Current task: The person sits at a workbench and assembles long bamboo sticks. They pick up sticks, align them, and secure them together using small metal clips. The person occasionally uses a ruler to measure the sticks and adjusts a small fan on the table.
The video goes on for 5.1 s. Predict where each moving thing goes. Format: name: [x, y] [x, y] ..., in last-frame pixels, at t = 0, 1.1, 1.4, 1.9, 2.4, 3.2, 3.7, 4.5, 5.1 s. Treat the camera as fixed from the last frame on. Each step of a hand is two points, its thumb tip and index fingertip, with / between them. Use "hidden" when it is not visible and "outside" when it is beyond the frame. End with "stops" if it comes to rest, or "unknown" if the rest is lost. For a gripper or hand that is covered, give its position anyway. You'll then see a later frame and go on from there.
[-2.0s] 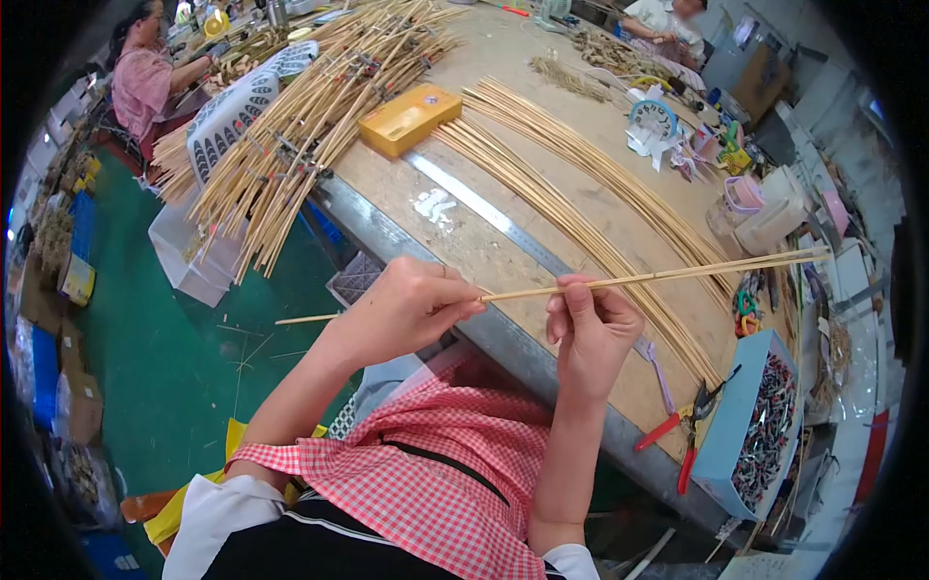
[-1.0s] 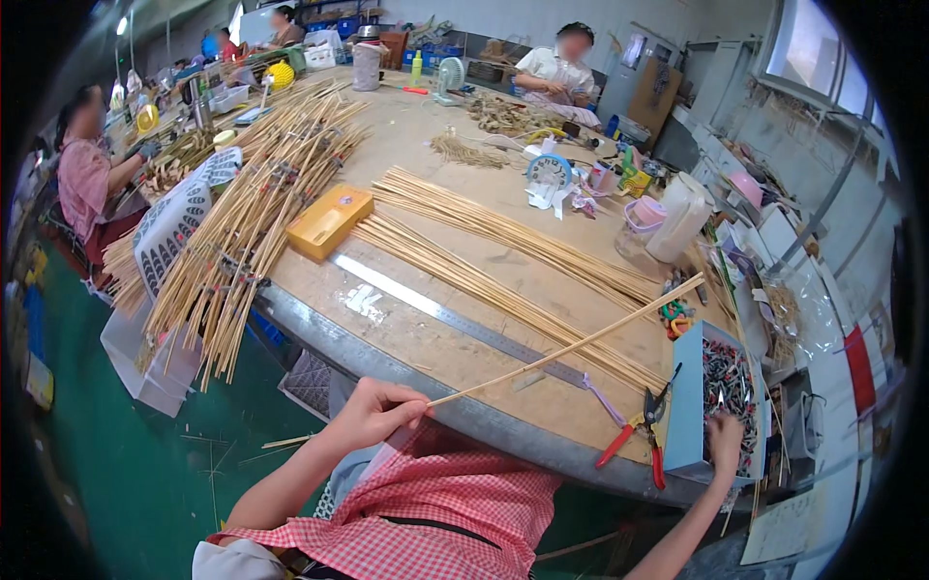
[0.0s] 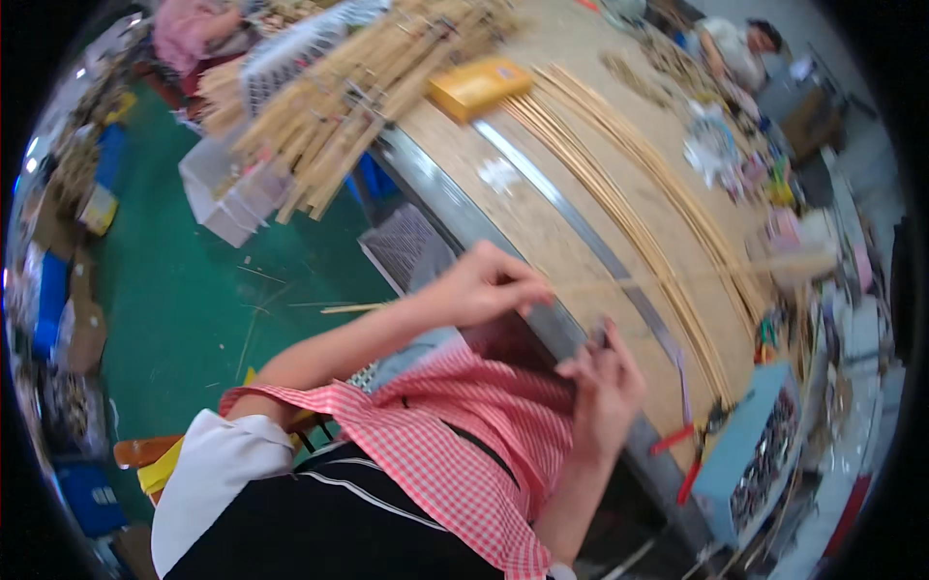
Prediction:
bunch of thin bamboo sticks: [573, 287] [593, 302] [590, 303] [587, 339] [566, 344] [526, 342] [512, 323] [499, 316] [528, 297]
small silver metal clip: [599, 338] [571, 313] [565, 316] [552, 352] hidden hidden hidden hidden hidden
red-tipped metal clip: hidden hidden hidden hidden hidden hidden [345, 290] [332, 291] [361, 301]
left hand: [543, 291]/[544, 300] [543, 282]/[554, 298] [539, 305]/[550, 308] [537, 334]/[537, 345] [540, 343]/[562, 332] [551, 353]/[553, 363] [547, 334]/[539, 348] [551, 330]/[545, 339] [540, 304]/[535, 315]
right hand: [600, 350]/[605, 319] [578, 328]/[573, 313] [572, 328]/[567, 313] [607, 334]/[601, 323] [510, 330]/[504, 336] [584, 355]/[586, 350] [772, 438]/[775, 436] [752, 469]/[754, 466] [622, 357]/[631, 336]

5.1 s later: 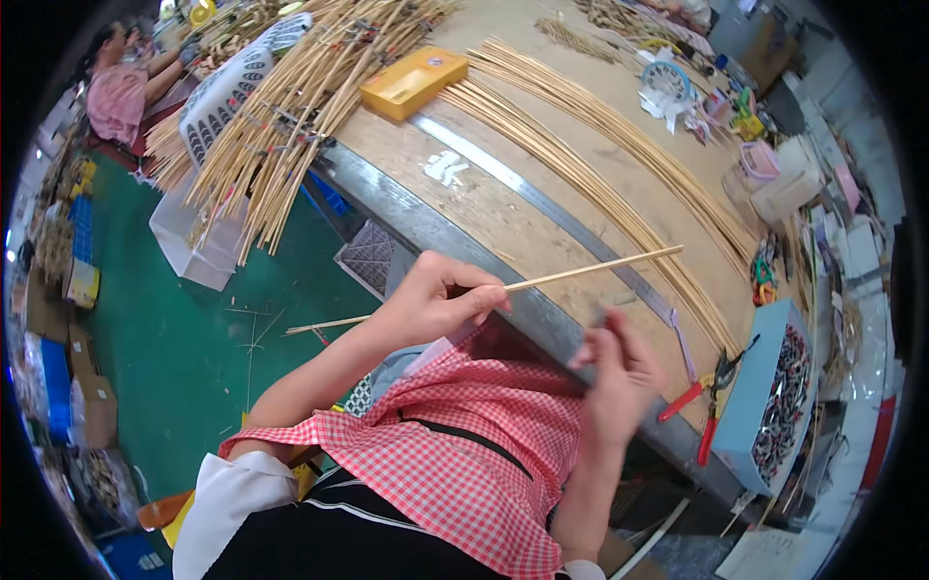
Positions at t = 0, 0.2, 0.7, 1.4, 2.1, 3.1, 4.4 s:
bunch of thin bamboo sticks: [486, 291] [496, 295] [499, 301] [568, 321] [442, 89] hidden hidden
red-tipped metal clip: [598, 316] [542, 304] [532, 318] [756, 414] hidden hidden hidden
red-tipped metal clip: [321, 335] [331, 336] [332, 343] [399, 283] [390, 118] hidden hidden
left hand: [499, 296]/[499, 307] [503, 298]/[501, 311] [506, 304]/[504, 318] [414, 223]/[418, 218] [297, 150]/[299, 142] [371, 187]/[378, 164] [484, 265]/[494, 245]
right hand: [601, 331]/[606, 307] [550, 321]/[547, 303] [548, 326]/[549, 305] [776, 418]/[775, 403] [781, 436]/[782, 415] [746, 385]/[744, 372] [706, 228]/[703, 230]

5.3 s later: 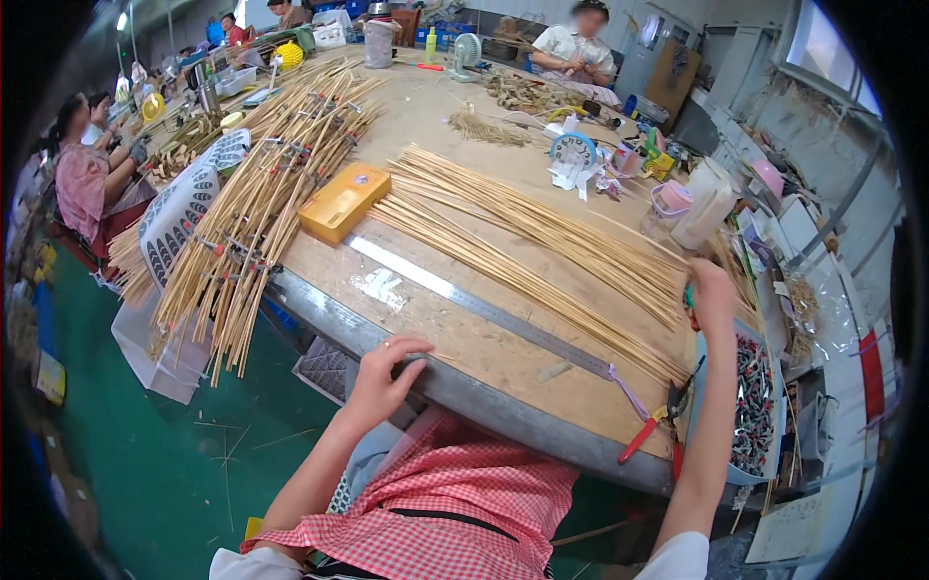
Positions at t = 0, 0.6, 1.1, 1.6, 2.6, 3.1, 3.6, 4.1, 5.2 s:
bunch of thin bamboo sticks: [559, 203] [422, 212] [363, 333] [336, 315] [364, 363] [345, 336] [334, 329] [317, 314] [295, 281]
single bamboo stick: hidden hidden hidden hidden hidden hidden [520, 277] [395, 274] [295, 281]
left hand: [422, 363]/[427, 353] [425, 342]/[439, 314] [396, 359]/[400, 356] [389, 362]/[391, 352] [378, 372]/[382, 367] [386, 377]/[389, 368] [382, 377]/[387, 370] [380, 361]/[385, 354] [408, 383]/[414, 375]
right hand: [698, 276]/[694, 271] [561, 420]/[552, 412] [504, 469]/[492, 466] [507, 467]/[501, 452] [612, 346]/[611, 343] [615, 333]/[614, 332] [616, 326]/[616, 325] [535, 371]/[524, 348] [473, 443]/[472, 428]

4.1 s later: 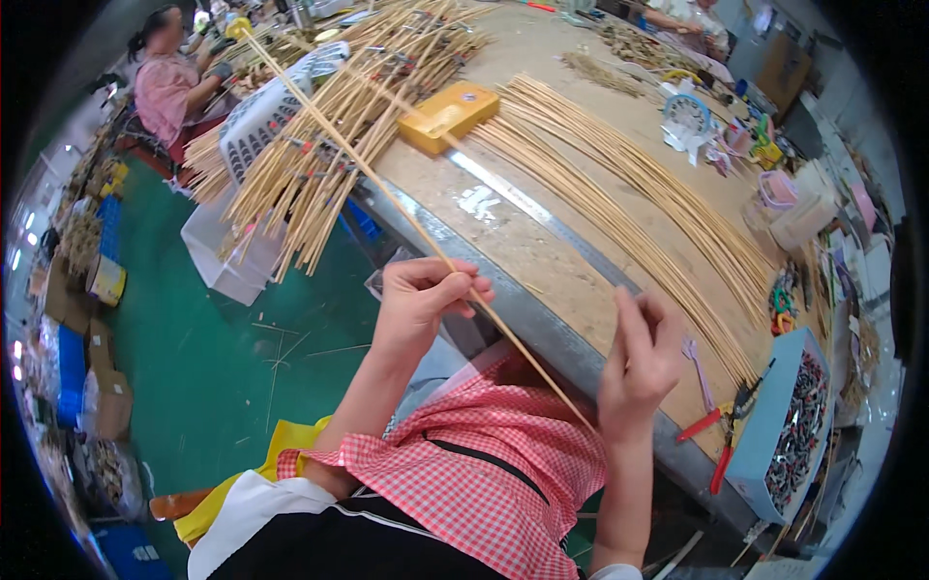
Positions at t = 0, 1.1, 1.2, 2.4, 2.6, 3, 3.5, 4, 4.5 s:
bunch of thin bamboo sticks: [406, 215] [387, 178] [392, 167] [648, 278] [637, 283] [665, 242] [678, 193] [629, 199] [608, 184]
single bamboo stick: [501, 186] [387, 178] [392, 167] hidden hidden hidden hidden hidden hidden
left hand: [466, 275]/[473, 270] [493, 305]/[500, 299] [488, 307]/[495, 300] [609, 303]/[613, 288] [593, 307]/[597, 294] [590, 294]/[596, 283] [553, 279]/[561, 280] [535, 283]/[546, 281] [519, 278]/[530, 276]
right hand: [628, 322]/[625, 294] [544, 386]/[547, 370] [534, 393]/[537, 382] [668, 260]/[661, 249] [631, 286]/[627, 277] [646, 251]/[646, 257] [805, 323]/[801, 317] [788, 375]/[798, 368] [777, 340]/[786, 321]

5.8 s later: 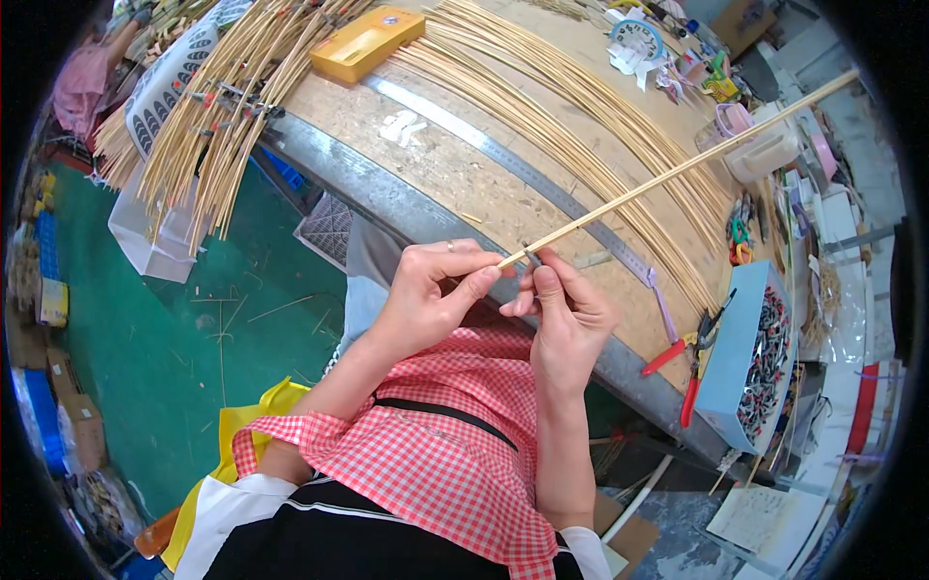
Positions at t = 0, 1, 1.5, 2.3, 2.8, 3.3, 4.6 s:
bunch of thin bamboo sticks: [660, 178] [656, 185] [593, 261] [562, 215] [546, 215] [552, 239] [560, 277]
small silver metal clip: hidden hidden hidden hidden hidden [597, 294] [523, 302]
left hand: [495, 273]/[504, 267] [522, 247]/[530, 223] [486, 282]/[493, 269] [464, 250]/[461, 267] [463, 247]/[464, 259] [475, 255]/[483, 261] [496, 284]/[498, 288]
right hand: [540, 271]/[536, 247] [463, 271]/[456, 261] [607, 250]/[597, 244] [772, 320]/[768, 319] [737, 350]/[748, 353] [609, 313]/[606, 289] [581, 277]/[570, 264]

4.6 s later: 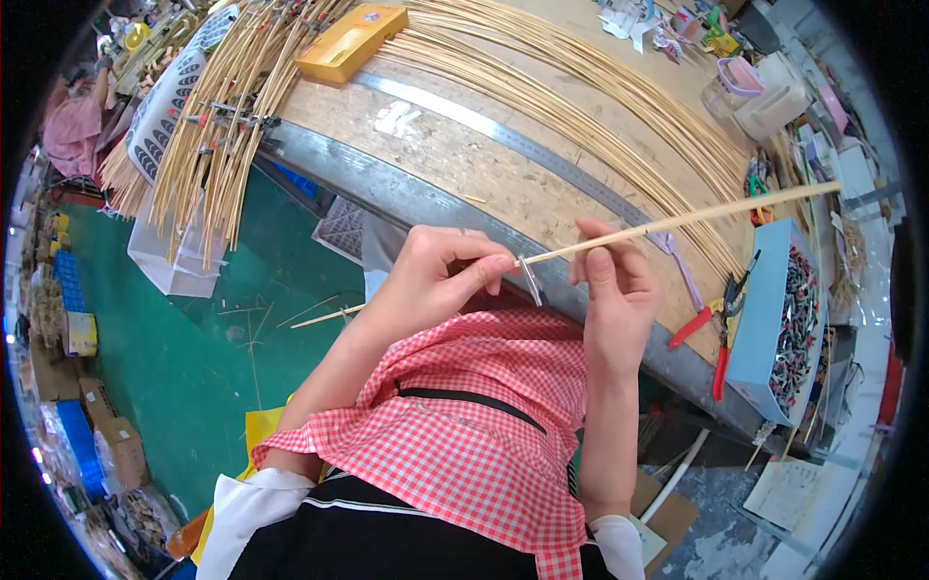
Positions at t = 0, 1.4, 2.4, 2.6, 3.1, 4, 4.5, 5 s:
bunch of thin bamboo sticks: [566, 251] [538, 258] [482, 242] [485, 244] [495, 243] [457, 261] [475, 246] [483, 245]
small dark metal clip: hidden hidden hidden hidden hidden [786, 345] [525, 257] [534, 250]
left hand: [501, 265]/[505, 269] [527, 270]/[534, 257] [472, 248]/[471, 264] [475, 249]/[476, 263] [481, 252]/[483, 263] [503, 254]/[504, 259] [492, 243]/[494, 249] [496, 244]/[497, 247]
right hand: [587, 248]/[575, 236] [611, 240]/[600, 237] [768, 357]/[771, 356] [790, 357]/[793, 355] [768, 344]/[769, 345] [801, 337]/[789, 334] [536, 268]/[519, 247] [543, 260]/[528, 237]

